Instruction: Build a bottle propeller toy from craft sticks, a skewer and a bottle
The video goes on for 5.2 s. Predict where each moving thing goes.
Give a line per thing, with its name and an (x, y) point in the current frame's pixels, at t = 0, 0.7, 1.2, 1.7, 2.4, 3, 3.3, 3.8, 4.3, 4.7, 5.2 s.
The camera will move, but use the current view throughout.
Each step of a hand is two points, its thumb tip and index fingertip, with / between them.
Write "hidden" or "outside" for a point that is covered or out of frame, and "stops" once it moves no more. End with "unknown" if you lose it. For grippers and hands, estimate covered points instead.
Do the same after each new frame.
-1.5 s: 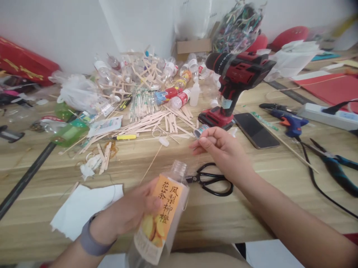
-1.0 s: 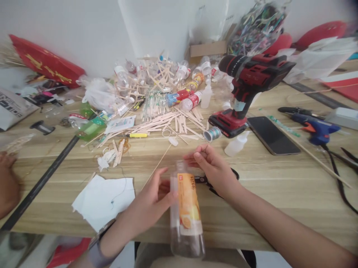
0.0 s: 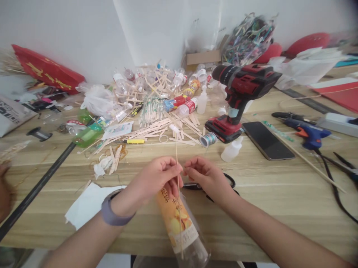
clear plastic bottle with orange label: (181, 223) (186, 234) (156, 195) (132, 178) (128, 169) stops
wooden skewer with white cap and propeller: (179, 190) (199, 195) (204, 191) (201, 188) (189, 189) (172, 187) (170, 184) (166, 175) (169, 178) (174, 188) (176, 187)
left hand: (186, 166)/(179, 177) (209, 203)/(196, 197) outside/(174, 241) (168, 201)/(162, 205) (182, 165)/(185, 170) (185, 165)/(183, 173) (181, 167)/(183, 174) (175, 164)/(178, 170) (182, 171)/(185, 177) (187, 175)/(188, 182) (185, 174)/(184, 183)
right hand: (185, 169)/(186, 169) (189, 162)/(193, 174) (195, 161)/(198, 171) (194, 163)/(198, 172) (186, 167)/(194, 177) (186, 171)/(188, 184) (189, 167)/(184, 173) (193, 165)/(187, 168) (186, 166)/(190, 179) (185, 163)/(193, 173) (187, 163)/(196, 174)

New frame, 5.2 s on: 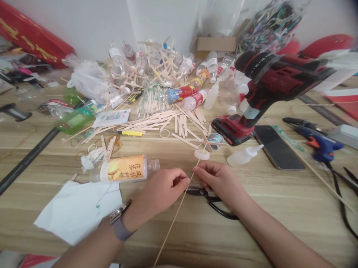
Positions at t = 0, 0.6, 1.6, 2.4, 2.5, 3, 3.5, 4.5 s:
wooden skewer with white cap and propeller: (182, 199) (176, 200) (175, 203) (172, 203) (171, 201) (172, 202) (171, 202) (181, 184)
left hand: (188, 179)/(186, 188) (183, 175)/(181, 183) (183, 174)/(184, 182) (183, 177)/(187, 181) (182, 176)/(187, 180) (182, 176)/(187, 179) (185, 173)/(190, 181) (183, 179)/(183, 188)
right hand: (192, 166)/(201, 180) (199, 170)/(190, 167) (195, 177)/(191, 183) (193, 172)/(191, 179) (194, 173)/(192, 181) (194, 173)/(193, 182) (196, 176)/(195, 184) (191, 178)/(189, 186)

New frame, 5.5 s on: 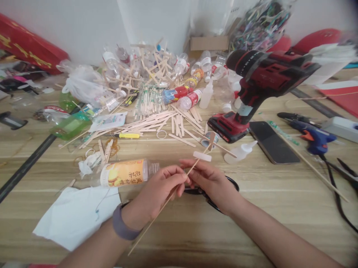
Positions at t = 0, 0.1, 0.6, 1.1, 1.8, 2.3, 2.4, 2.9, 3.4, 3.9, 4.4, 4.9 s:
wooden skewer with white cap and propeller: (172, 195) (172, 196) (166, 198) (167, 199) (172, 205) (170, 208) (169, 208) (172, 206) (172, 204) (172, 206) (172, 204) (169, 206)
left hand: (188, 176)/(184, 186) (189, 176)/(185, 186) (184, 171)/(181, 181) (186, 171)/(184, 181) (185, 173)/(181, 182) (182, 174)/(179, 183) (179, 173)/(176, 183) (184, 173)/(177, 188) (183, 178)/(183, 190) (185, 176)/(184, 184) (183, 176)/(184, 183) (183, 176)/(182, 185)
right hand: (187, 171)/(179, 164) (186, 171)/(181, 173) (192, 175)/(185, 179) (195, 176)/(185, 179) (196, 182)/(191, 187) (192, 188)/(184, 191) (191, 189)/(184, 190) (189, 186)/(183, 191) (188, 182)/(185, 187) (191, 174)/(188, 165) (189, 176)/(183, 179) (189, 179)/(186, 181)

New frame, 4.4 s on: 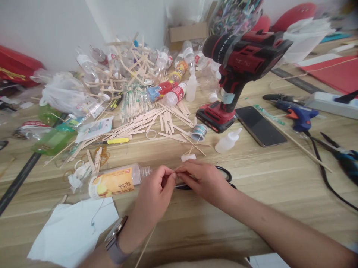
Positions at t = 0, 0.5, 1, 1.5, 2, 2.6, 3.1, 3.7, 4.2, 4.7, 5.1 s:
wooden skewer with white cap and propeller: (166, 204) (163, 207) (165, 205) (168, 207) (168, 207) (168, 207) (166, 205) (176, 202) (172, 202) (158, 204) (166, 206)
left hand: (174, 174)/(176, 180) (174, 174)/(174, 183) (174, 175)/(175, 183) (174, 175)/(172, 185) (172, 176)/(176, 182) (176, 178)/(178, 184) (175, 172)/(176, 180) (171, 170)/(172, 176) (169, 169)/(171, 174) (167, 164)/(169, 170) (178, 178)/(181, 180)
right hand: (181, 173)/(175, 177) (181, 176)/(178, 179) (181, 175)/(179, 181) (181, 177)/(178, 182) (185, 177)/(182, 182) (182, 176)/(180, 181) (181, 179)/(179, 178) (187, 169)/(194, 179) (185, 173)/(193, 183) (183, 172)/(186, 177) (184, 172)/(185, 181)

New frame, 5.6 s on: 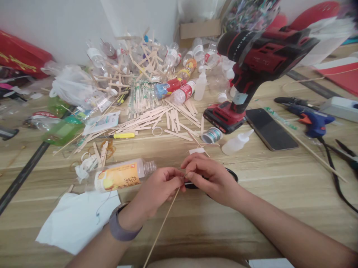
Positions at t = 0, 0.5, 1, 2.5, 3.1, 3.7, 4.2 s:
left hand: (188, 177)/(186, 184) (184, 178)/(184, 187) (178, 170)/(182, 180) (178, 174)/(182, 179) (182, 175)/(185, 180) (180, 174)/(182, 181) (180, 173)/(183, 181)
right hand: (188, 173)/(190, 185) (188, 175)/(192, 179) (189, 169)/(194, 177) (191, 162)/(195, 171) (189, 168)/(192, 176) (189, 167)/(192, 174) (188, 165)/(192, 172)

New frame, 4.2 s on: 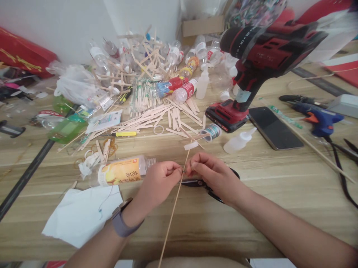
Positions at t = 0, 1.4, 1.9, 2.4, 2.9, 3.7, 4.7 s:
wooden skewer with white cap and propeller: (176, 200) (173, 196) (168, 199) (174, 200) (179, 206) (190, 205) (188, 203)
left hand: (181, 171)/(184, 179) (181, 166)/(189, 167) (187, 174)/(191, 179) (183, 175)/(184, 174) (183, 172)/(184, 170) (179, 175)/(182, 174) (181, 176)/(181, 181)
right hand: (189, 163)/(193, 170) (182, 176)/(187, 185) (183, 175)/(186, 182) (187, 164)/(188, 173) (184, 159)/(187, 167) (186, 160)/(184, 162) (177, 171)/(181, 174)

